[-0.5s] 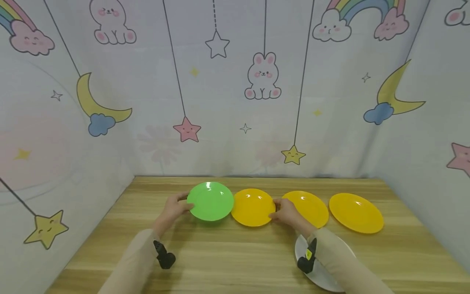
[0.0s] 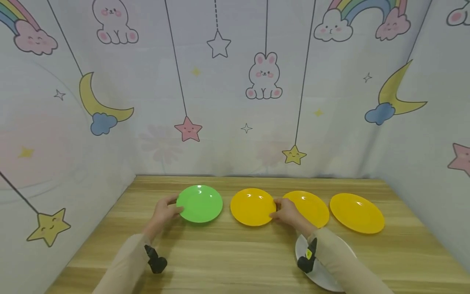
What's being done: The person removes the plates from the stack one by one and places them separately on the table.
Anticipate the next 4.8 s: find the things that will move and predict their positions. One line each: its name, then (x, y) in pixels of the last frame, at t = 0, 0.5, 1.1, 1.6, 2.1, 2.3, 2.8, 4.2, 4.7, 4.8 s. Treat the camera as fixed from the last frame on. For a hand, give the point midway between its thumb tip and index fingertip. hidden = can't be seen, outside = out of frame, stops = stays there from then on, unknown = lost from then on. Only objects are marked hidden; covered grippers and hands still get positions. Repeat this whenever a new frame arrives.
left hand: (178, 201) (180, 204) (185, 207) (184, 207) (183, 208) (183, 207) (186, 195) (231, 202) (232, 206) (231, 209)

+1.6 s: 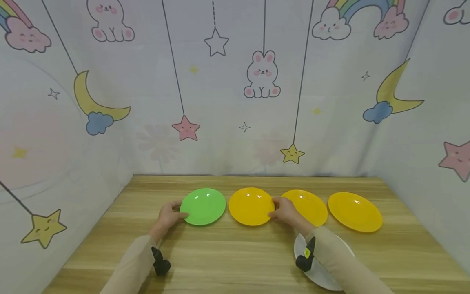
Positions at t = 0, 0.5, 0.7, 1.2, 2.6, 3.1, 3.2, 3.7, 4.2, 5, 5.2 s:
left hand: (182, 207) (181, 208) (181, 207) (184, 195) (229, 202) (230, 206) (230, 208) (231, 210) (229, 209) (230, 201) (229, 200)

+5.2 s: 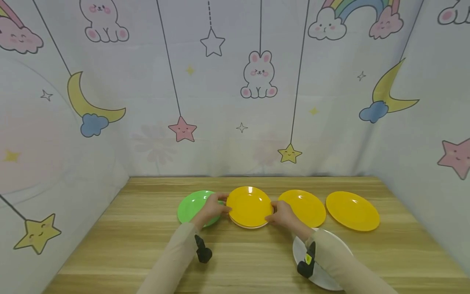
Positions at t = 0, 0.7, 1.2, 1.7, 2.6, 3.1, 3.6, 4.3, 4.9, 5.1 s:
yellow plastic plate: (249, 206) (243, 203) (231, 198) (215, 197) (181, 198) (166, 202) (156, 204) (149, 208) (153, 209) (152, 210)
left hand: (227, 201) (221, 198) (208, 195) (192, 194) (158, 199) (142, 205) (132, 209) (126, 214) (129, 217) (130, 218)

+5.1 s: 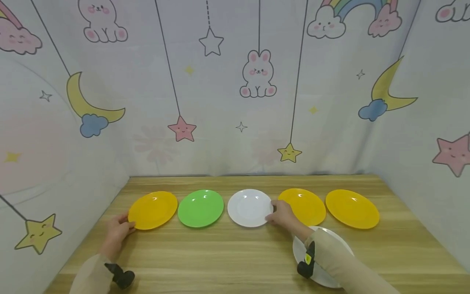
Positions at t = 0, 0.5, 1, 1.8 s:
right hand: (263, 210) (264, 204) stops

